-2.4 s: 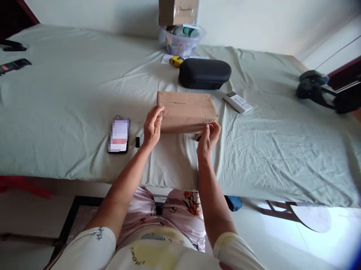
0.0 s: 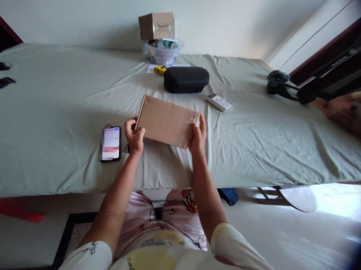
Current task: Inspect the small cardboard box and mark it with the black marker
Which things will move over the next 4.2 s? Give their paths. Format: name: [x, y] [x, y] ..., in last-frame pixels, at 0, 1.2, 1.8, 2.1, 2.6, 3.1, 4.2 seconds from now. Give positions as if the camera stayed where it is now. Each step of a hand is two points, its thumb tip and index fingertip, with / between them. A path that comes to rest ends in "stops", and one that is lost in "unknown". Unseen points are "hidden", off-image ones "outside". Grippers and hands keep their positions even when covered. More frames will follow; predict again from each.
small brown cardboard box: [168, 121] [169, 113] [164, 111] [164, 111] [164, 114] [157, 111] [159, 111]
left hand: [142, 129]/[136, 124] [167, 139]/[159, 119] [167, 136]/[162, 123] [167, 135]/[162, 123] [163, 135]/[159, 123] [149, 128]/[146, 120] [135, 122]/[137, 123]
right hand: [194, 123]/[196, 113] [165, 136]/[168, 129] [165, 131]/[169, 125] [168, 128]/[174, 120] [188, 121]/[183, 121] [177, 125]/[175, 124] [166, 132]/[178, 115]

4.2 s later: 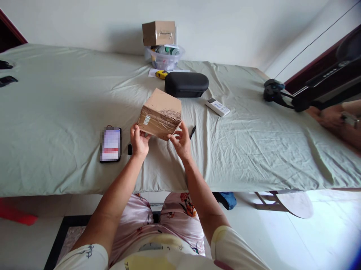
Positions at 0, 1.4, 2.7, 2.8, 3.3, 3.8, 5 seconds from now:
small brown cardboard box: [160, 114] [160, 114] [177, 121] [176, 122] [166, 121] [164, 119] [169, 119]
left hand: [136, 124]/[138, 125] [163, 136]/[137, 114] [162, 134]/[163, 131] [160, 133]/[162, 130] [146, 126]/[148, 124] [146, 125]/[147, 123] [164, 133]/[141, 118]
right hand: [166, 134]/[178, 118] [160, 142]/[163, 126] [166, 132]/[165, 130] [172, 129]/[169, 128] [193, 124]/[188, 129] [187, 126]/[185, 128] [173, 130]/[194, 121]

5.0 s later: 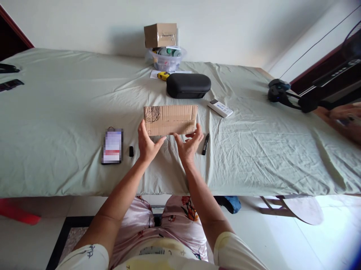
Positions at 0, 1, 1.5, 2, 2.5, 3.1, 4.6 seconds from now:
small brown cardboard box: [170, 121] [165, 124] [162, 118] [166, 118] [164, 118] [162, 116] [168, 122]
left hand: [165, 135]/[143, 119] [144, 126]/[139, 121] [144, 129]/[141, 127] [150, 129]/[140, 124] [164, 136]/[135, 123] [160, 132]/[133, 119] [166, 140]/[162, 128]
right hand: [175, 132]/[196, 123] [194, 129]/[191, 133] [181, 136]/[180, 134] [187, 132]/[186, 131] [168, 136]/[184, 130] [182, 132]/[184, 128] [189, 128]/[196, 123]

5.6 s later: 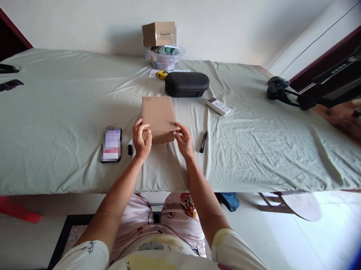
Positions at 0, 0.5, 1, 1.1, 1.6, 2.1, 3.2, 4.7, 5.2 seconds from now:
black marker: [204, 142] [204, 142] [204, 142] [204, 142] [204, 142] [204, 142] [188, 135] [185, 144] [186, 135]
left hand: [147, 130]/[148, 126] [158, 131]/[150, 124] [157, 132]/[151, 125] [158, 131]/[151, 125] [157, 132]/[150, 125] [155, 130]/[149, 123] [154, 129]/[148, 123] [154, 130]/[147, 123] [141, 127]/[133, 118]
right hand: [172, 131]/[173, 124] [171, 132]/[173, 125] [171, 132]/[172, 124] [171, 131]/[172, 124] [173, 131]/[171, 124] [172, 131]/[173, 122] [186, 130]/[185, 125] [174, 136]/[174, 137] [186, 138]/[187, 126]

